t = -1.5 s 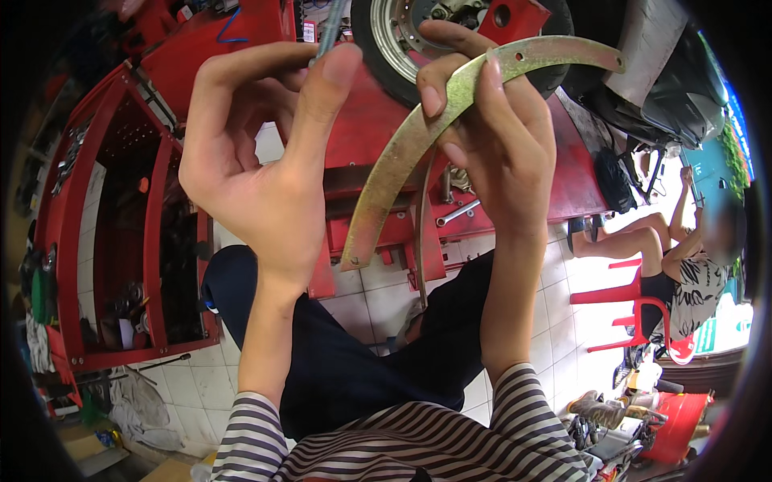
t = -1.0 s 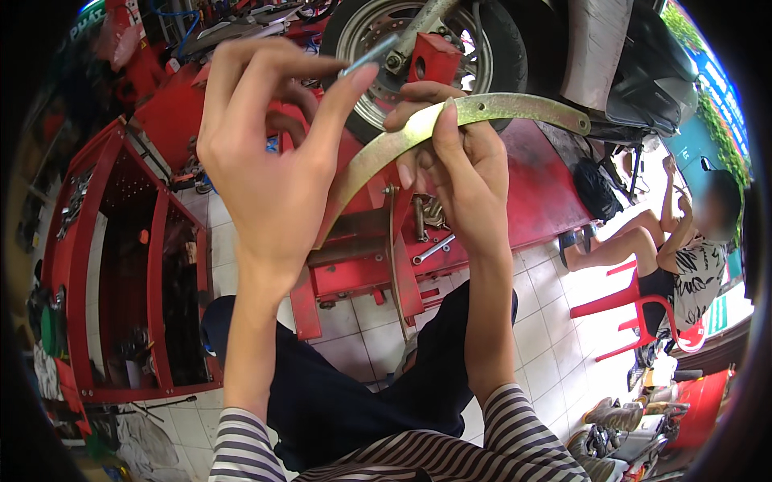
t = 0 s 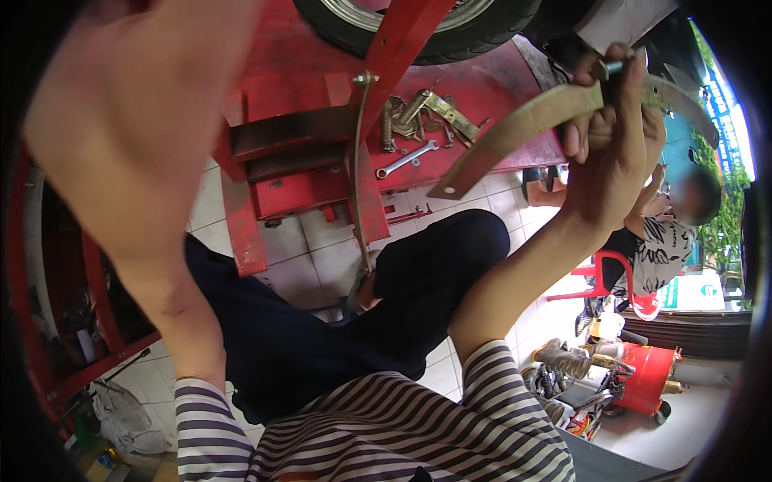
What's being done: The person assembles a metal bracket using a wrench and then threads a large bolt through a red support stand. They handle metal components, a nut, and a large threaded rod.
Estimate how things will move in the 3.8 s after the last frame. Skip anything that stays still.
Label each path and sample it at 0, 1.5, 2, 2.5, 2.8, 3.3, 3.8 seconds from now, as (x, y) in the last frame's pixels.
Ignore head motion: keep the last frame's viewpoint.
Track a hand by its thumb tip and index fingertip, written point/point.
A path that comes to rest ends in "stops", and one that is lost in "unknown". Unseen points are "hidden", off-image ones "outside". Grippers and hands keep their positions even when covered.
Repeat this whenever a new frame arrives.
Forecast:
curved brass-colored metal plate: (579, 99) (457, 138) (471, 120) stops
right hand: (648, 76)/(598, 52) (456, 160)/(456, 149) (443, 135)/(438, 121) (428, 138)/(425, 127) (404, 167)/(395, 149) (405, 172)/(396, 157) (408, 159)/(401, 146)

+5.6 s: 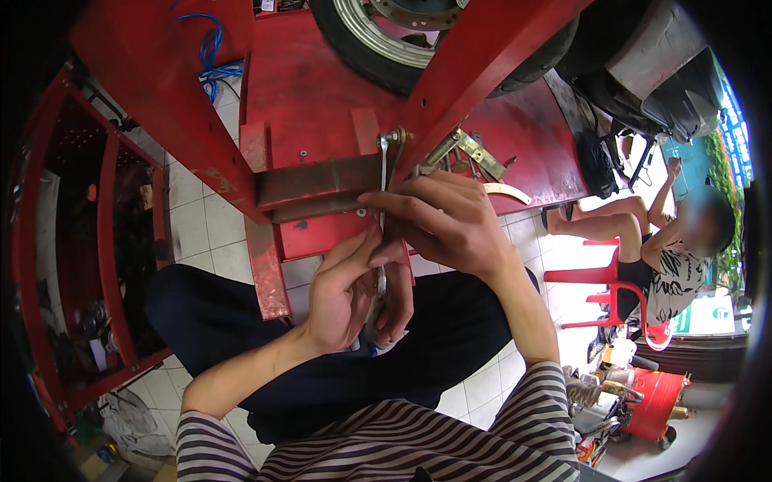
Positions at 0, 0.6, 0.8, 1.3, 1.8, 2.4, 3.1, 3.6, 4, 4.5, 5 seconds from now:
silver combination wrench: (382, 211) (387, 210) (391, 206) (405, 224) (420, 223) (402, 200) (433, 136) (408, 71) (381, 60) (367, 92) (370, 97)
left hand: (361, 221)/(382, 261) (366, 216)/(385, 266) (365, 211)/(392, 257) (372, 219)/(411, 278) (370, 169)/(385, 130) (377, 166)/(390, 134) (385, 146)/(379, 134) (392, 131)/(380, 127) (394, 121)/(377, 131) (384, 114)/(367, 147) (383, 114)/(375, 154)
right hand: (399, 228)/(372, 195) (394, 225)/(370, 192) (390, 232)/(374, 199) (391, 224)/(376, 194) (389, 198)/(386, 173) (391, 236)/(382, 214) (448, 143)/(488, 133) (532, 185)/(611, 208) (559, 156)/(603, 174) (477, 94)/(461, 83) (459, 109)/(431, 95)

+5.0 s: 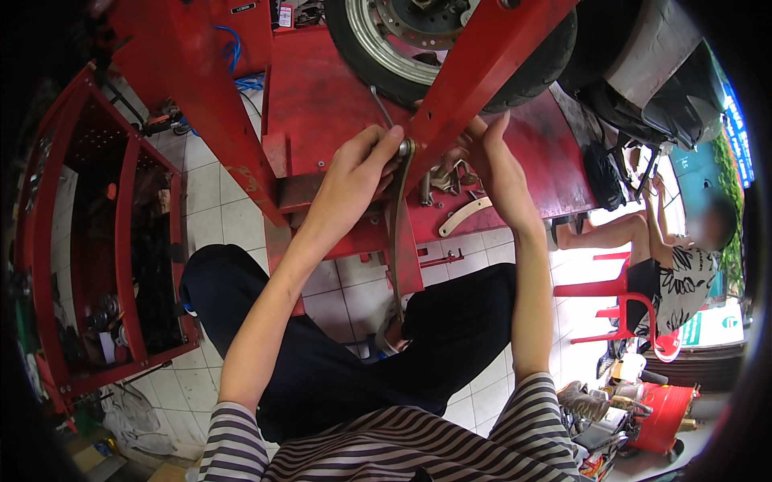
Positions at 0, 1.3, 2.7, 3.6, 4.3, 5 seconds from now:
silver combination wrench: (385, 112) (387, 136) (405, 206) (396, 211) (407, 212) (428, 164)
left hand: (397, 128)/(389, 164) (373, 144)/(390, 126) (398, 164)/(415, 192) (397, 155)/(400, 196) (403, 156)/(409, 185) (400, 158)/(401, 139)
right hand: (464, 123)/(439, 111) (356, 102)/(350, 97) (402, 271)/(391, 261) (386, 272)/(357, 257) (385, 252)/(370, 230) (409, 169)/(428, 148)

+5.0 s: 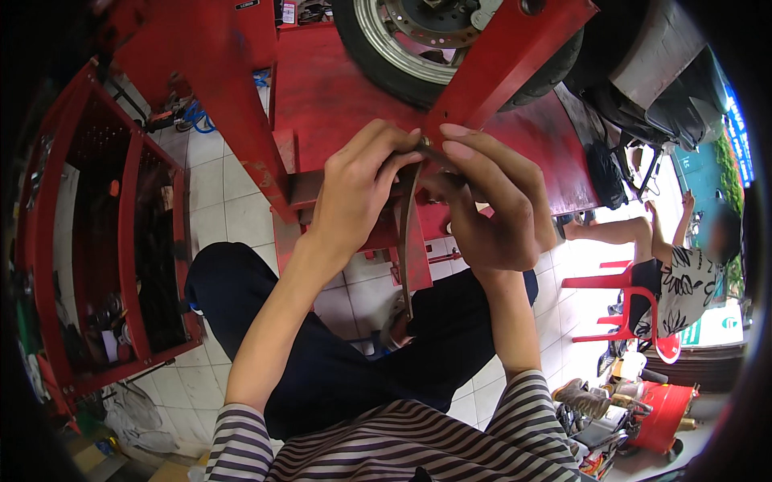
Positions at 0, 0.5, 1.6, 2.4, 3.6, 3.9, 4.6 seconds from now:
silver combination wrench: (444, 161) (433, 151) (390, 116) (411, 148) (365, 156) (401, 178) (427, 199)
left hand: (413, 155)/(415, 136) (409, 149)/(403, 141) (409, 126)/(399, 150) (408, 156)/(407, 135) (338, 133)/(341, 119) (362, 128)/(387, 149) (419, 177)/(423, 207)
right hand: (427, 166)/(449, 146) (535, 173)/(596, 178) (495, 122)/(504, 102) (413, 163)/(403, 145) (484, 115)/(495, 102) (418, 238)/(422, 235) (422, 256)/(418, 241)

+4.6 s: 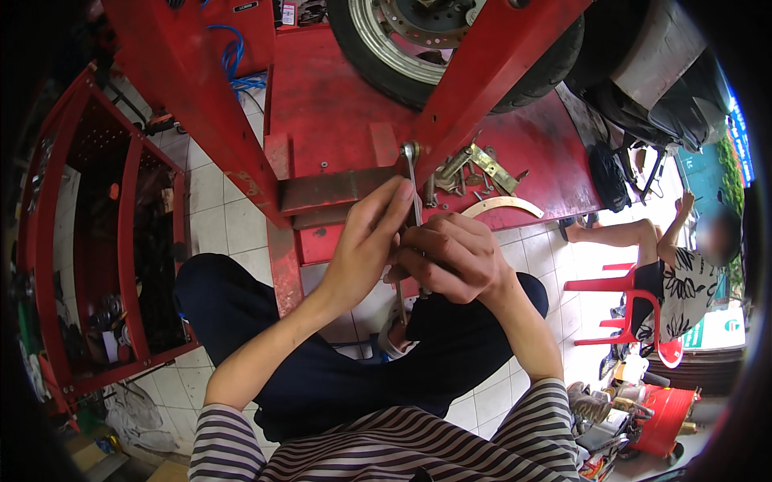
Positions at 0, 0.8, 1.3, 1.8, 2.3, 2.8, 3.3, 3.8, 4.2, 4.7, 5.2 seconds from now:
silver combination wrench: (416, 207) (444, 158) (408, 129) (417, 80) (402, 146) (394, 152) (396, 151) (370, 182) (518, 237) (507, 150) (483, 142)
left hand: (407, 185)/(412, 215) (399, 170)/(389, 135) (400, 168)/(392, 142) (407, 144)/(405, 142) (403, 133)/(388, 149) (395, 163)/(391, 147) (386, 163)/(382, 150) (376, 187)/(371, 151) (415, 210)/(421, 178) (393, 152)/(390, 147) (400, 162)/(399, 142)
right hand: (412, 264)/(406, 251) (425, 168)/(438, 114) (416, 115)/(425, 41) (463, 115)/(555, 46) (524, 142)/(566, 137) (530, 135)/(569, 132) (522, 137)/(552, 124) (441, 208)/(471, 180) (467, 199)/(467, 182) (485, 138)/(461, 129) (454, 139)/(438, 135)

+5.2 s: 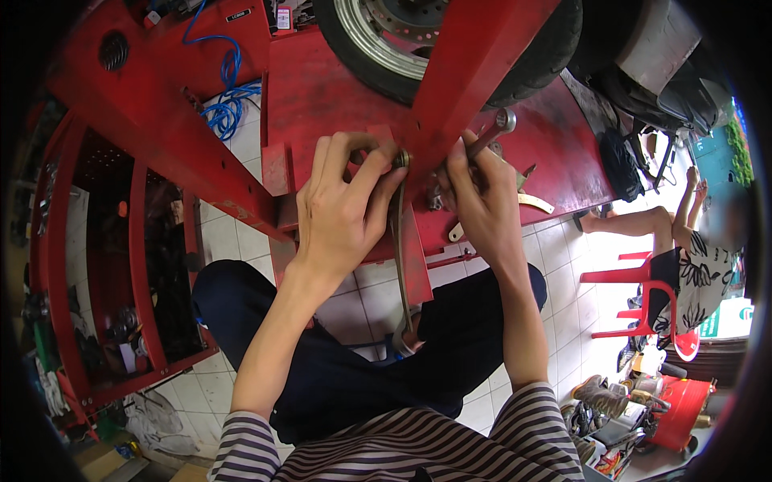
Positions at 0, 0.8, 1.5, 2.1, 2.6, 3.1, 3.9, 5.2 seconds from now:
silver combination wrench: (481, 142) (476, 145) (475, 146) (473, 146) (473, 147) (470, 147) (578, 149) (466, 138)
left hand: (394, 170)/(391, 149) (390, 168)/(385, 160) (386, 167)/(381, 156) (387, 165)/(381, 153) (388, 165)/(383, 150) (385, 157)/(381, 155) (454, 237)/(464, 228) (399, 155)/(396, 150)
right hand: (449, 141)/(434, 138) (446, 149)/(434, 135) (446, 148)/(432, 137) (442, 149)/(430, 135) (442, 151)/(430, 135) (441, 152)/(430, 137) (567, 131)/(531, 120) (438, 146)/(426, 152)

